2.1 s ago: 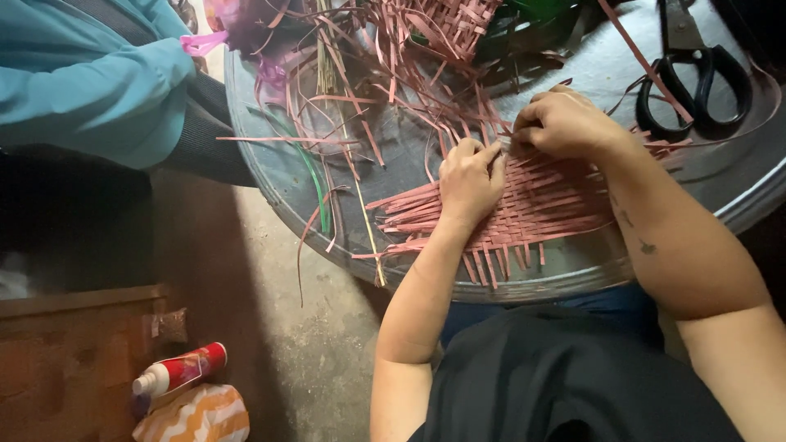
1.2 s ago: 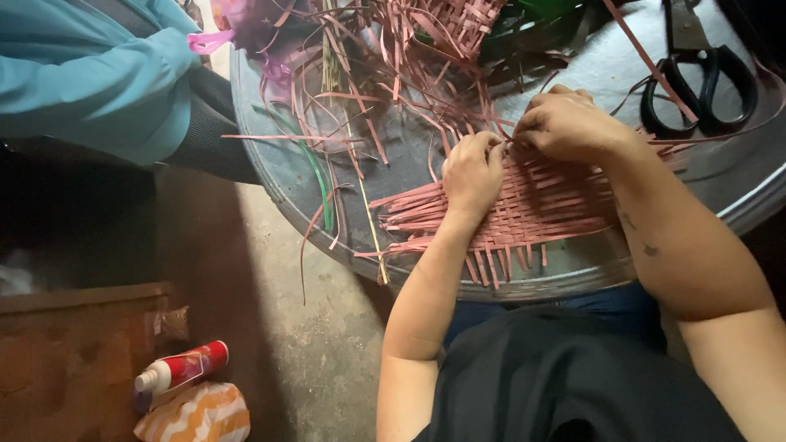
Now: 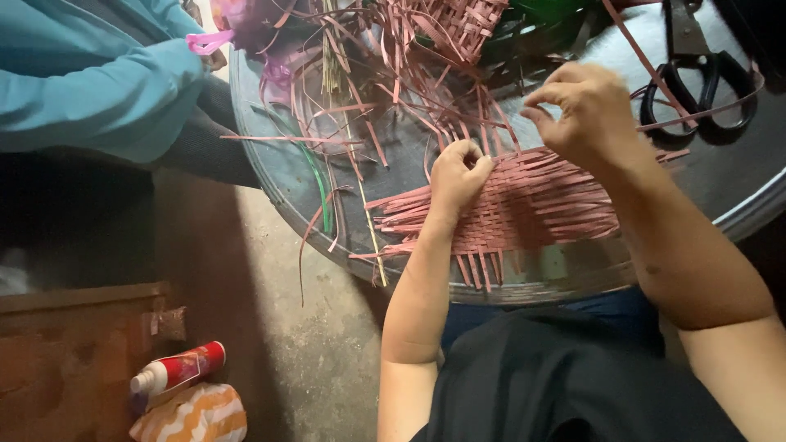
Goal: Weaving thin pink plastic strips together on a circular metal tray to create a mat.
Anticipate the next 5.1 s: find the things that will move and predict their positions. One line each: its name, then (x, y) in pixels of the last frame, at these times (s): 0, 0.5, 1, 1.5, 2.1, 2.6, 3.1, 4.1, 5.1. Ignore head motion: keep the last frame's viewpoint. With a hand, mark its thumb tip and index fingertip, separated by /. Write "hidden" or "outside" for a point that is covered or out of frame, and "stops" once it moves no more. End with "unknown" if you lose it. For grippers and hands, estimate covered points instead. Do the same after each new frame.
long pink weaving strip: (645, 128) (633, 124) (631, 120) (624, 118) (623, 118) (620, 119) (622, 124) (633, 137) (634, 137)
left hand: (487, 161)/(479, 169) (479, 147)/(481, 151) (474, 145)/(472, 140) (477, 150)/(481, 138) (484, 159)/(487, 148) (488, 147)/(484, 138) (493, 159)/(488, 153) (486, 156)/(487, 141) (479, 156)/(480, 154)
right hand: (524, 107)/(530, 104) (508, 161)/(497, 152) (510, 161)/(500, 157) (509, 161)/(501, 158) (506, 152)/(501, 152) (504, 153)/(499, 155) (506, 143)/(501, 145) (512, 149)/(507, 148) (506, 175)/(503, 147)

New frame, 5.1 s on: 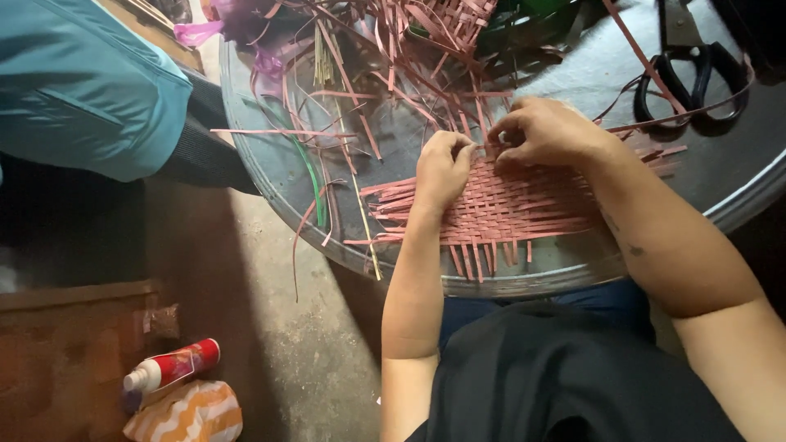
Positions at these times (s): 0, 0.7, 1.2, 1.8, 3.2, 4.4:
long pink weaving strip: (626, 128) (618, 120) (612, 115) (609, 115) (601, 122) (599, 119)
left hand: (472, 149)/(473, 148) (456, 144)/(457, 144) (455, 151)/(452, 141) (456, 145)/(456, 134) (462, 152)/(459, 147) (448, 156)/(446, 156)
right hand: (499, 168)/(496, 140) (506, 172)/(496, 141) (494, 115)/(491, 112) (487, 144)/(474, 146) (486, 138)/(486, 138) (471, 180)/(465, 140)

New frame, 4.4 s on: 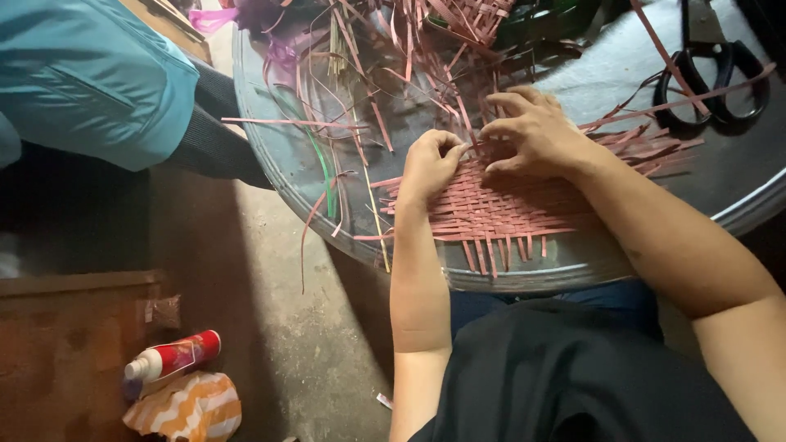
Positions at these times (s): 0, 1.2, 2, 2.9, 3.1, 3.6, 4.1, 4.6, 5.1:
long pink weaving strip: (624, 118) (618, 120) (636, 132) (629, 134) (627, 132) (594, 136) (617, 132) (626, 138) (625, 138)
short pink strip scrap: (501, 80) (501, 80) (501, 80) (471, 88) (458, 90) hidden hidden hidden hidden
left hand: (464, 151)/(461, 151) (448, 156)/(445, 163) (460, 172)/(458, 175) (465, 175)/(462, 170) (462, 175)/(464, 170) (467, 168)/(465, 165) (462, 163)/(465, 162) (464, 166)/(465, 168) (463, 169)/(462, 168)
right hand: (487, 176)/(483, 135) (478, 187)/(476, 143) (543, 118)/(523, 122) (491, 113)/(493, 111) (478, 100)/(482, 101) outside/(468, 20) (459, 152)/(462, 147) (503, 156)/(498, 140) (479, 196)/(470, 162)

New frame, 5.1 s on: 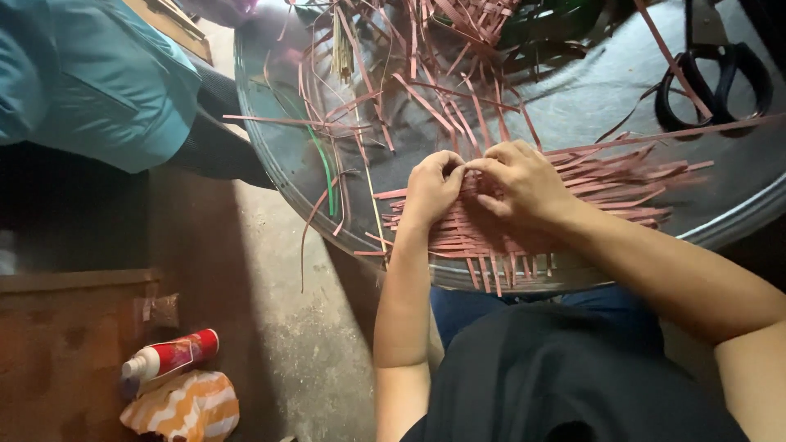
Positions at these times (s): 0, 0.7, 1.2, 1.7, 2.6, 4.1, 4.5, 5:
long pink weaving strip: (626, 141) (629, 131) (617, 137) (641, 133) (645, 128) (595, 142) (591, 143) (588, 146)
left hand: (464, 171)/(463, 170) (454, 172)/(450, 177) (442, 177)/(441, 173) (467, 173)/(461, 162) (461, 173)/(460, 155) (415, 169)/(414, 154) (448, 151)/(449, 146) (451, 165)/(452, 159)
right hand: (479, 198)/(471, 164) (478, 185)/(475, 156) (474, 187)/(471, 156) (557, 128)/(549, 117) (541, 132)/(540, 116) (471, 175)/(464, 164) (473, 169)/(470, 164) (471, 162)/(470, 163)

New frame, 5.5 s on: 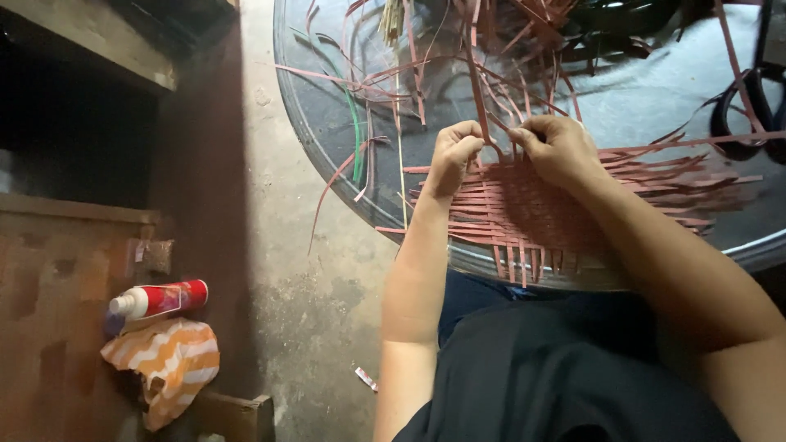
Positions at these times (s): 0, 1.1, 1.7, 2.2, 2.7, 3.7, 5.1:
long pink weaving strip: (626, 151) (636, 144) (609, 138) (575, 150) stops
left hand: (479, 147)/(488, 146) (479, 151)/(473, 157) (419, 155)/(414, 145) (499, 197)/(483, 157) (507, 200)/(500, 154) (511, 200)/(508, 158) (529, 239)/(489, 218)
right hand: (517, 136)/(515, 141) (511, 157)/(508, 145) (509, 156)/(514, 140) (569, 113)/(553, 92) (539, 180)/(554, 139) (538, 187)/(558, 157) (490, 169)/(471, 161)

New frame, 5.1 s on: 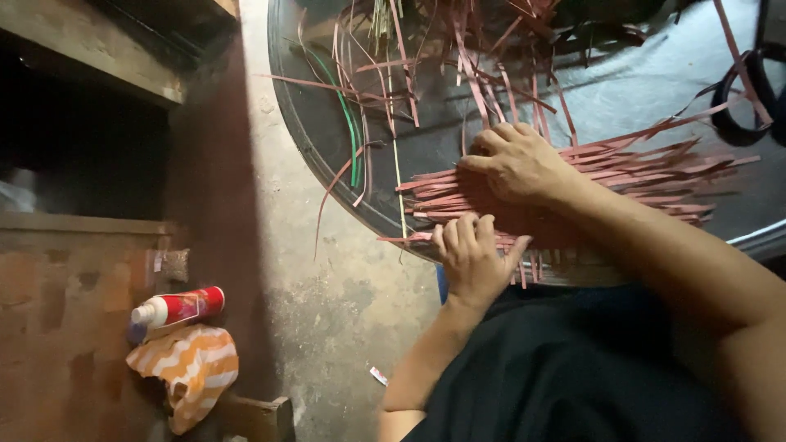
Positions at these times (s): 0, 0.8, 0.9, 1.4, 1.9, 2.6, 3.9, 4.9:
left hand: (530, 239)/(489, 219) (527, 240)/(498, 228) (526, 240)/(498, 230) (506, 238)/(490, 227) (524, 248)/(487, 239) (526, 253)/(489, 241) (518, 255)/(489, 244) (518, 246)/(497, 235)
right hand: (488, 170)/(469, 162) (486, 171)/(475, 159) (487, 173)/(475, 158) (491, 193)/(484, 186) (495, 200)/(475, 190) (491, 210)/(480, 199) (495, 208)/(476, 197) (519, 157)/(512, 147)

